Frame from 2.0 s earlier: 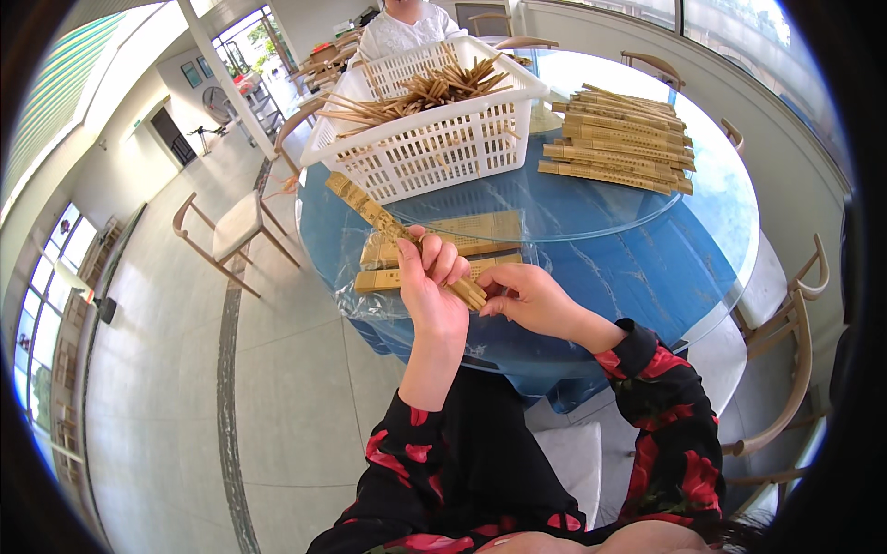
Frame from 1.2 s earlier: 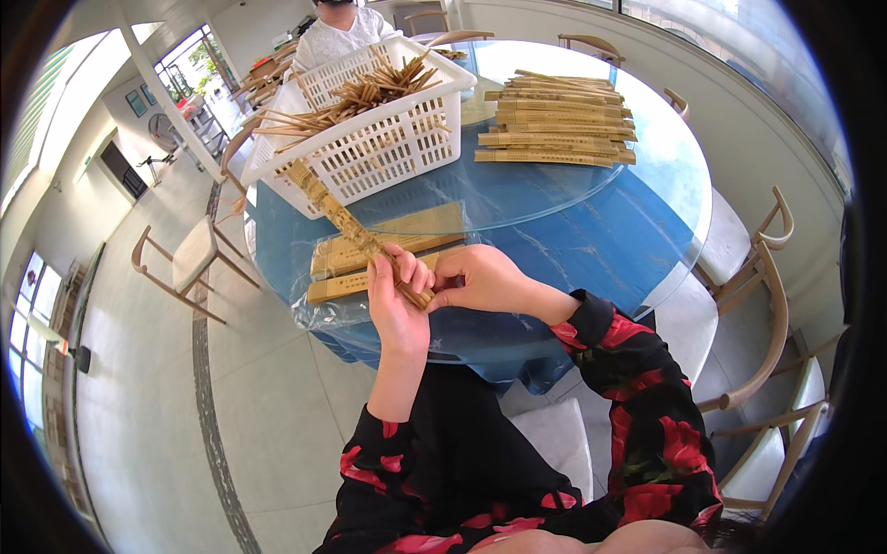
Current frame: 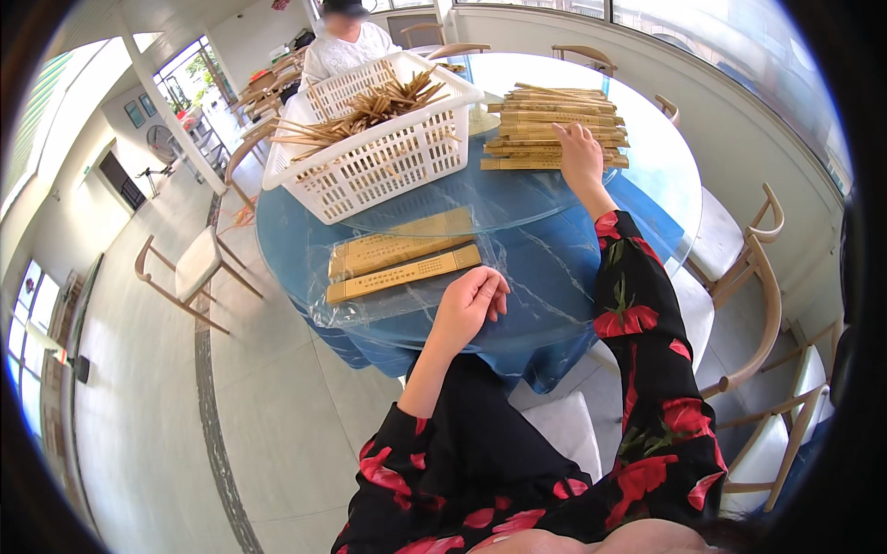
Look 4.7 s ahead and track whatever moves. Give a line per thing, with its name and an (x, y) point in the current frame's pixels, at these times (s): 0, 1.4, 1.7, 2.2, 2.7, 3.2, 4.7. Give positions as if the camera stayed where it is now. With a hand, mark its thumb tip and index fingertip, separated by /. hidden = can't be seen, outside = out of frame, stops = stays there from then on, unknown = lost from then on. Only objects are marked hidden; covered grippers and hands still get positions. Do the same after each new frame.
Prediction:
tan printed paper sleeve: (405, 273) (433, 261) (438, 257) (439, 242) (427, 247) (426, 250) (355, 259)
left hand: (496, 278)/(503, 291) (407, 283)/(398, 265) (410, 281)/(399, 262) (392, 278)/(384, 259) (408, 278)/(386, 262) (405, 277)/(392, 262) (426, 281)/(413, 265)
right hand: (567, 148)/(556, 126) (457, 267)/(458, 255) (463, 248)/(459, 246) (470, 231)/(469, 225) (474, 240)/(459, 222) (456, 265)/(435, 239) (431, 98)/(434, 98)

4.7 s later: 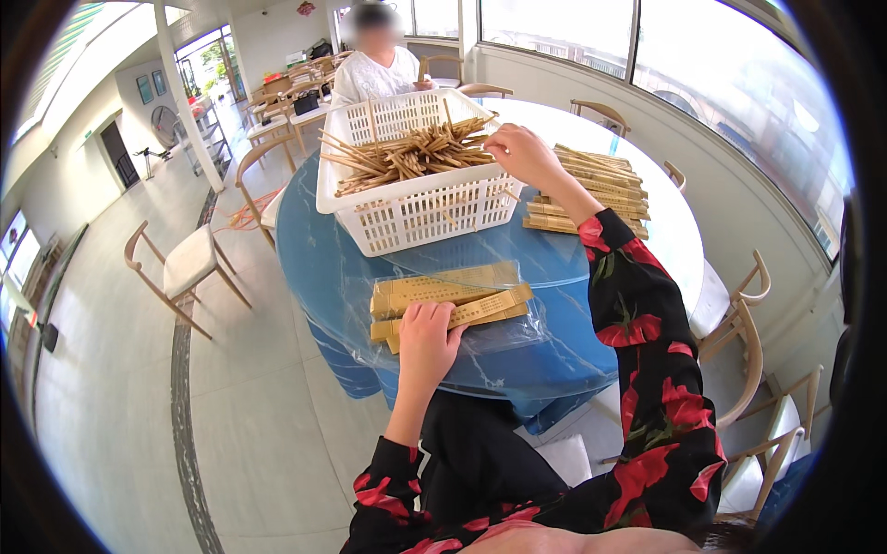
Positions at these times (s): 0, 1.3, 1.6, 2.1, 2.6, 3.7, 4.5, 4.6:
tan printed paper sleeve: (462, 313) (462, 317) (462, 318) (461, 318) (459, 318) (501, 298) (419, 301) (420, 304)
pair of wooden chopsticks: hidden hidden hidden hidden (433, 130) (498, 286) (534, 329) (533, 338)
left hand: (460, 325)/(451, 309) (453, 328)/(450, 310) (454, 328)/(452, 311) (453, 329)/(451, 311) (447, 327)/(447, 311) (474, 321)/(466, 304) (395, 274)/(428, 263) (393, 273)/(425, 261)
right hand: (488, 148)/(489, 148) (434, 143)/(431, 132) (448, 144)/(443, 137) (442, 141)/(445, 139) (434, 114)/(443, 117) (529, 241)/(522, 259) (506, 268)/(502, 283) (498, 284)/(492, 299)

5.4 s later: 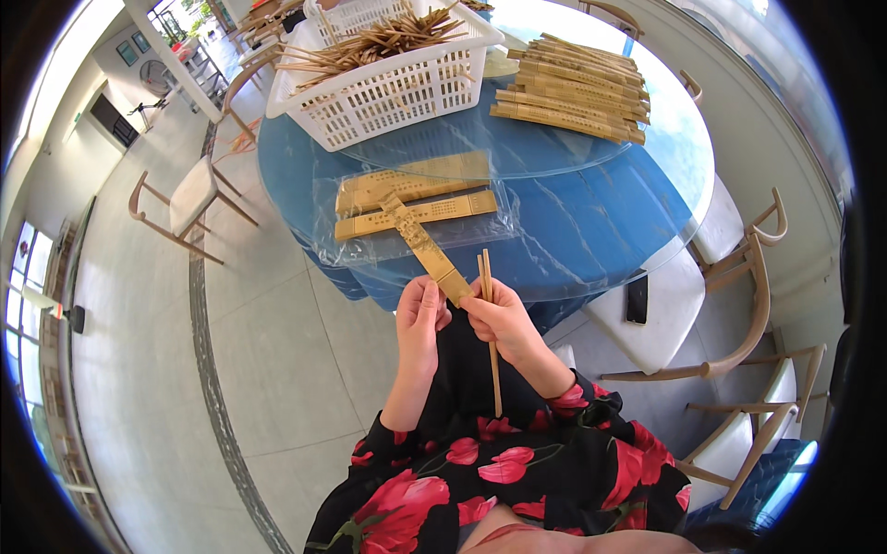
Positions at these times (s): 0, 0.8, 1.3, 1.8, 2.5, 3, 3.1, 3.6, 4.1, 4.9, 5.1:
tan printed paper sleeve: (424, 249) (406, 263) (392, 282) (386, 276) (396, 278) (396, 271) (392, 271) (392, 266) (393, 268) (412, 299) (408, 263)
pair of wooden chopsticks: (492, 332) (486, 341) (489, 345) (502, 358) (506, 373) (495, 365) (494, 368) (483, 374) (478, 378) (464, 387) (466, 378)
left hand: (432, 285)/(438, 282) (439, 304)/(440, 285) (444, 319)/(451, 297) (433, 310)/(436, 284) (441, 319)/(449, 296) (404, 289)/(443, 273) (396, 287)/(430, 267) (425, 298)/(456, 303) (427, 308)/(453, 305) (433, 336)/(453, 340) (435, 343)/(461, 330)
right hand: (460, 297)/(472, 297) (456, 308)/(464, 312) (458, 313)/(458, 319) (475, 314)/(465, 337) (469, 323)/(449, 336) (461, 322)/(446, 322) (458, 324)/(445, 325) (451, 324)/(443, 327) (450, 332)/(449, 337) (462, 398)/(459, 410) (463, 391)/(457, 403)

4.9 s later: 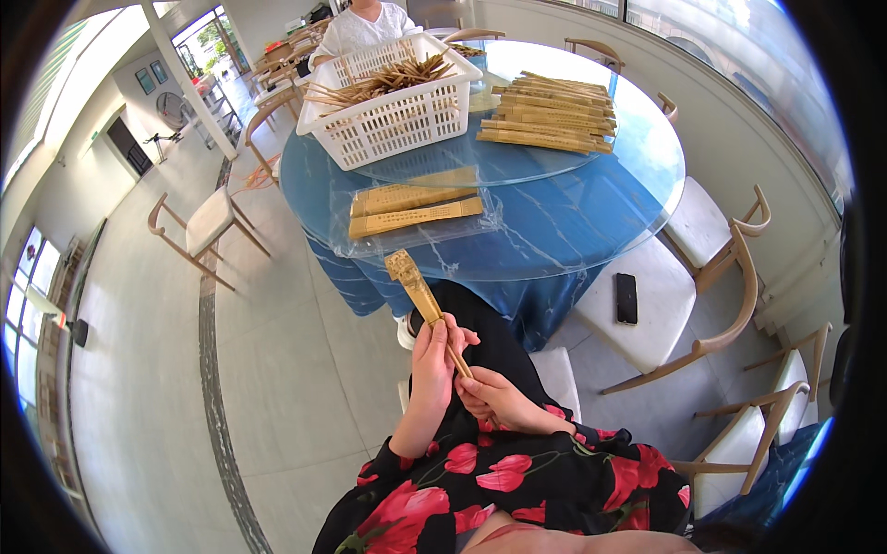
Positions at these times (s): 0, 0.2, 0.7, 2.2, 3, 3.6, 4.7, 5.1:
tan printed paper sleeve: (416, 287) (412, 251) (349, 261) (455, 186) (433, 195) (453, 210) (545, 133) (542, 130)
pair of wooden chopsticks: (464, 368) (466, 357) (415, 340) hidden hidden hidden hidden hidden
left hand: (435, 320)/(452, 323) (436, 321)/(459, 312) (366, 285)/(386, 270) (475, 243)/(493, 255) (439, 212)/(458, 207) (446, 251)/(465, 258) (480, 269)/(487, 274) (412, 182)/(418, 183)
right hand: (462, 379)/(460, 392) (463, 370)/(458, 383) (458, 393)/(456, 410) (478, 313)/(481, 313) (461, 273)/(458, 282) (461, 287)/(460, 292) (546, 137)/(544, 117) (510, 146)/(508, 135)

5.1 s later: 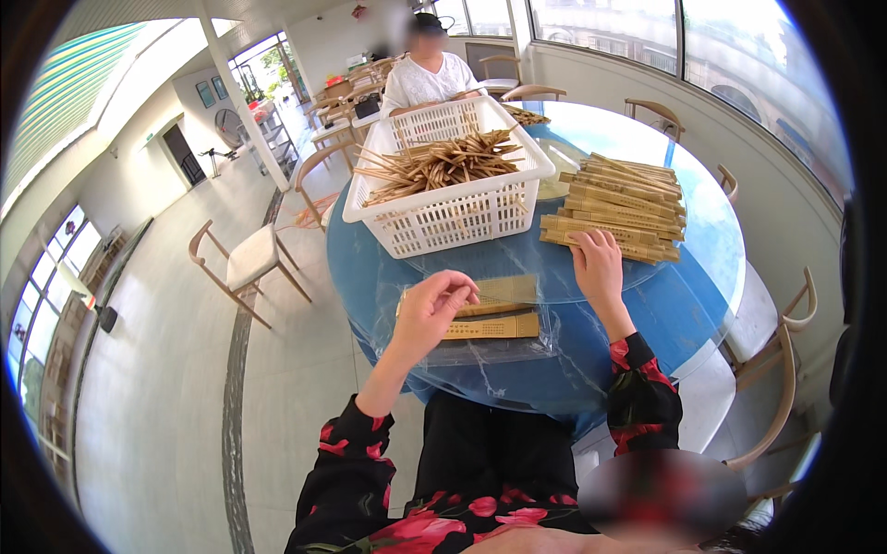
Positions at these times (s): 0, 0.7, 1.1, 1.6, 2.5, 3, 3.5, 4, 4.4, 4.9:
pair of wooden chopsticks: hidden hidden hidden (379, 181) (531, 286) (534, 285) (539, 286) (540, 290) (534, 282) (533, 311)
left hand: (466, 292)/(472, 292) (408, 195)/(402, 189) (400, 197)/(396, 193) (343, 183)/(338, 181) (472, 328)/(484, 321) (474, 338)/(484, 332) (485, 346)/(491, 354) (490, 348)/(497, 359) (481, 331)/(487, 348) (477, 337)/(483, 358)
right hand: (574, 247)/(573, 234) (539, 282)/(532, 272) (536, 279)/(530, 272) (537, 282)/(530, 273) (544, 267)/(532, 275) (558, 254)/(546, 265) (555, 259)/(544, 269) (550, 262)/(543, 273) (553, 268)/(558, 275) (508, 335)/(485, 316)

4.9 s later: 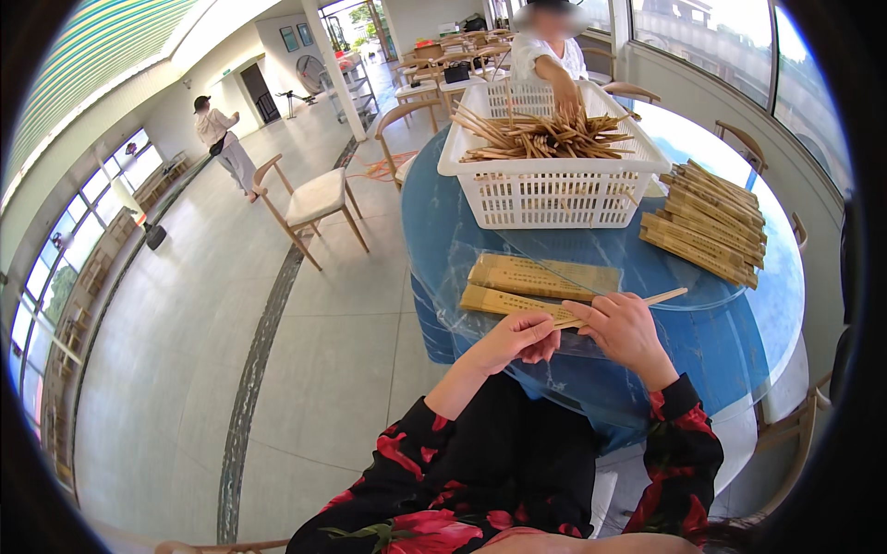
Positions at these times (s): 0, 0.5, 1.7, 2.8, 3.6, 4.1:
pair of wooden chopsticks: (615, 307) (631, 302) (656, 310) (644, 317) (632, 328) (646, 327)
tan printed paper sleeve: (527, 305) (527, 305) (536, 300) (510, 284) (524, 300) (552, 280)
left hand: (553, 322)/(552, 345) (563, 311)/(562, 323) (560, 310)/(561, 304) (537, 290)/(532, 282) (565, 315)/(566, 309) (590, 336)/(590, 320)
right hand: (583, 327)/(566, 301) (594, 315)/(596, 309) (611, 290)/(618, 290) (599, 299)/(608, 301) (589, 319)/(597, 318) (604, 313)/(610, 310)

